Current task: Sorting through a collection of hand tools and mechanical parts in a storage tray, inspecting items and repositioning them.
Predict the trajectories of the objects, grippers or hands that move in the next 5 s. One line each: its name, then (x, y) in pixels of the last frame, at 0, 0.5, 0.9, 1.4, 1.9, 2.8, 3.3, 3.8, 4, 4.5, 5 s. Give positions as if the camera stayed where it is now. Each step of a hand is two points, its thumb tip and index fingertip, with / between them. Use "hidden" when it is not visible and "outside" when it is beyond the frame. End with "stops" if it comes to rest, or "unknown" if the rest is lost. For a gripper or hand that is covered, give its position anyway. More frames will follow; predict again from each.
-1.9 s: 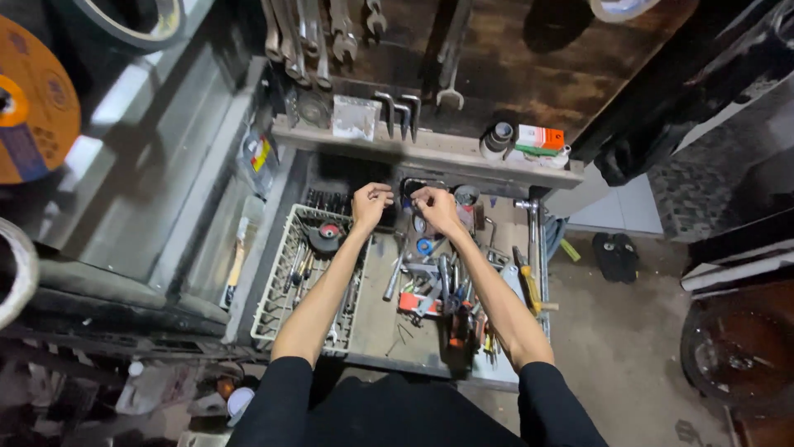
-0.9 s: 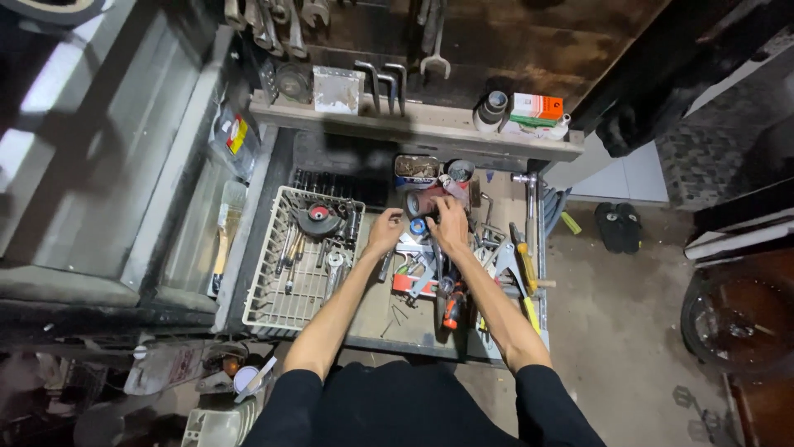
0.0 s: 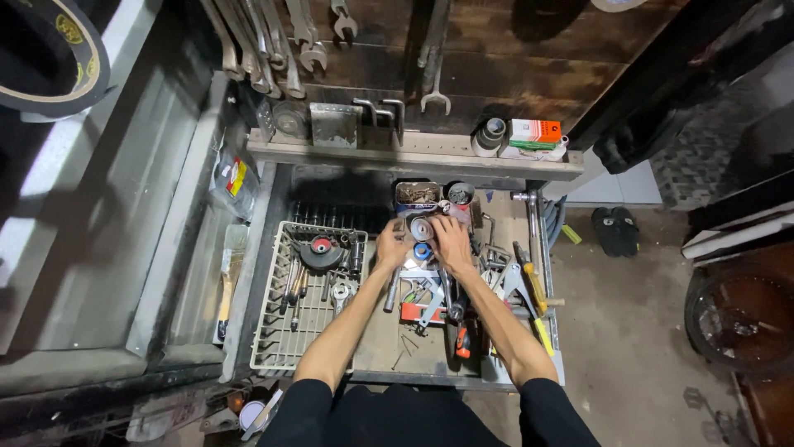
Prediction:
reddish-brown sandpaper roll: (423, 228) (427, 227) (433, 230) (437, 234) (435, 235) (436, 239) (425, 242) (425, 247) (426, 247) (425, 246) (426, 239)
left hand: (412, 243)/(401, 220) (419, 243)/(414, 215) (427, 244)/(425, 218) (430, 234)/(427, 216) (431, 234)/(430, 218) (433, 230)/(432, 221) (419, 231)/(418, 224) (421, 236)/(416, 231) (421, 238)/(417, 233) (419, 236)/(414, 232) (421, 229)/(417, 223)
right hand: (431, 241)/(428, 221) (428, 242)/(435, 218) (431, 243)/(438, 215) (436, 249)/(440, 219) (442, 231)/(444, 222) (447, 238)/(447, 231) (433, 243)/(432, 234) (422, 251)/(430, 231) (421, 264)/(428, 228) (421, 256)/(422, 229) (426, 251)/(427, 238)

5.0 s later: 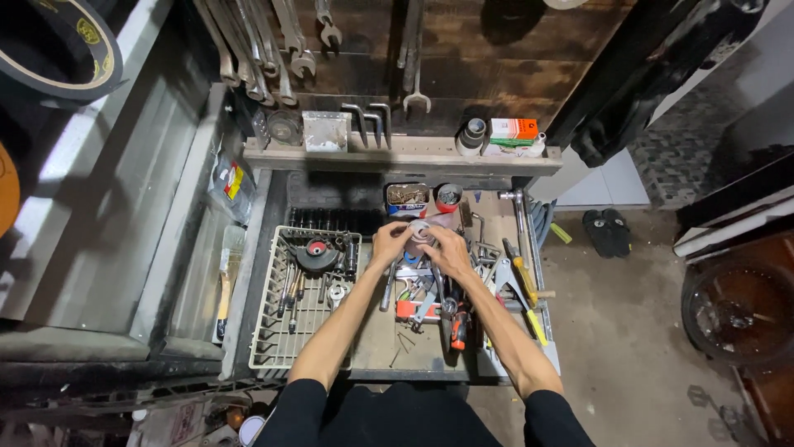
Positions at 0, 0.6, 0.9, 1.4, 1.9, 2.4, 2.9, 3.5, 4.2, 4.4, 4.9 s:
reddish-brown sandpaper roll: (419, 236) (435, 178) (443, 152) (444, 127) (441, 119) (447, 122) (448, 122) (447, 119) (448, 121) (448, 120) (445, 128)
left hand: (414, 227)/(410, 222) (421, 189)/(421, 178) (428, 166)/(427, 153) (425, 148)/(433, 125) (423, 139)/(433, 120) (427, 146)/(437, 124) (422, 149)/(435, 123) (420, 145)/(432, 122) (422, 150)/(436, 125) (424, 160)/(439, 135) (400, 169)/(409, 157)
right hand: (419, 246)/(420, 234) (436, 190)/(440, 175) (441, 167)/(447, 153) (441, 141)/(447, 125) (442, 128)/(447, 113) (451, 132)/(454, 118) (451, 132)/(454, 120) (451, 128)/(455, 116) (451, 133)/(455, 117) (452, 132)/(455, 117) (473, 142)/(479, 129)

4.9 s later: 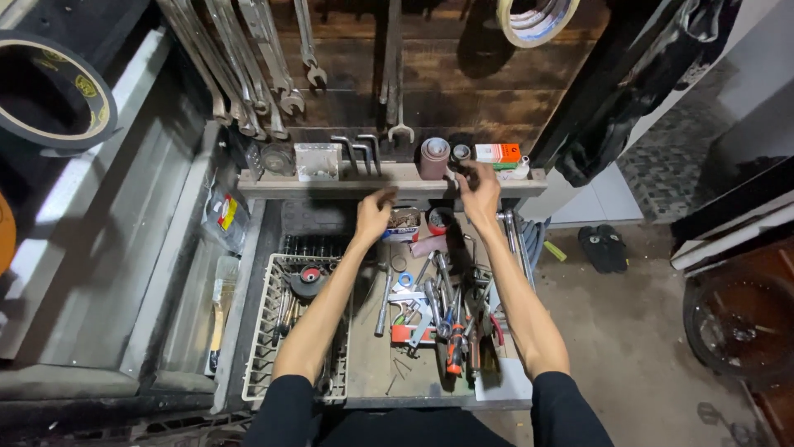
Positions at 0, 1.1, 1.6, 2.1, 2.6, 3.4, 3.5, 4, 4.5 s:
thin metal ring: (398, 263) (398, 263) (398, 263) (398, 263) (398, 263) (409, 274) (408, 277) (401, 286) (419, 250)
left hand: (390, 202)/(397, 190) (388, 317)/(393, 305) (386, 317)/(392, 305) (393, 309)/(399, 301) (397, 292)/(402, 284) (412, 287)/(407, 265) (417, 292)/(411, 267) (405, 299)/(400, 278) (421, 261)/(421, 235)
right hand: (459, 175)/(463, 163) (413, 300)/(414, 294) (414, 306)/(414, 300) (412, 287)/(414, 278) (396, 282)/(412, 268) (410, 283)/(410, 280) (410, 286)/(411, 281) (403, 295)/(403, 288) (417, 260)/(418, 246)

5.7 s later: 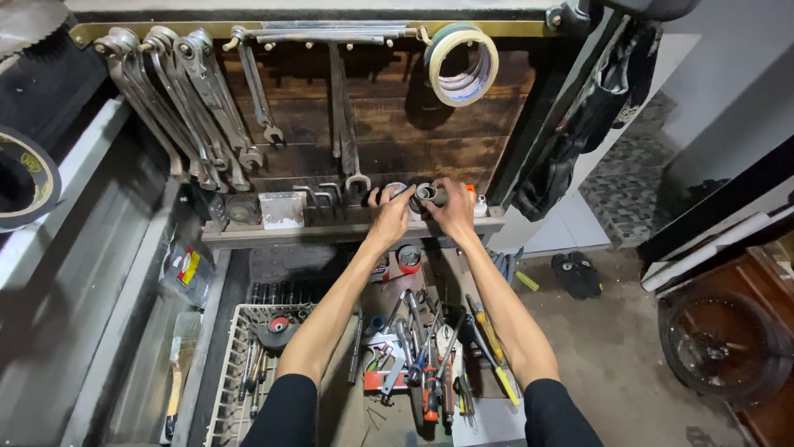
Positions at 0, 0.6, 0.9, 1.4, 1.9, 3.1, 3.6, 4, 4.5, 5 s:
left hand: (405, 208)/(415, 187) (408, 203)/(418, 178) (409, 201)/(417, 178) (408, 204)/(420, 180) (408, 207)/(419, 188) (408, 206)/(419, 189) (407, 206)/(418, 188) (408, 207)/(418, 187) (400, 208)/(407, 196) (374, 263)/(379, 257)
right hand: (426, 207)/(434, 186) (422, 196)/(429, 177) (421, 195)/(430, 176) (422, 195)/(429, 174) (422, 193)/(423, 178) (424, 189)/(427, 184) (425, 188)/(427, 183) (424, 190)/(426, 178) (435, 186)/(440, 182) (402, 259)/(405, 258)

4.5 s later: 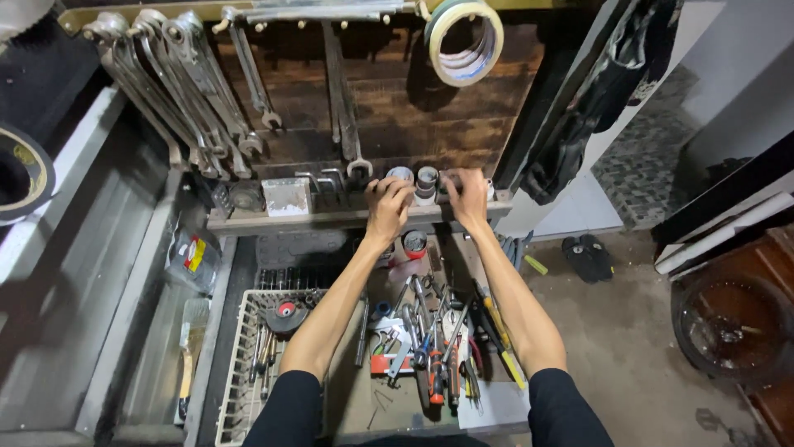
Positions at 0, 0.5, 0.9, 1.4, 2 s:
left hand: (406, 202)/(413, 190) (380, 260)/(385, 254) (370, 317)/(378, 304) (371, 345)/(378, 329) (374, 330)/(385, 311)
right hand: (443, 178)/(448, 174) (409, 256)/(412, 254) (391, 316)/(392, 313) (384, 332)/(380, 321) (391, 320)/(388, 305)

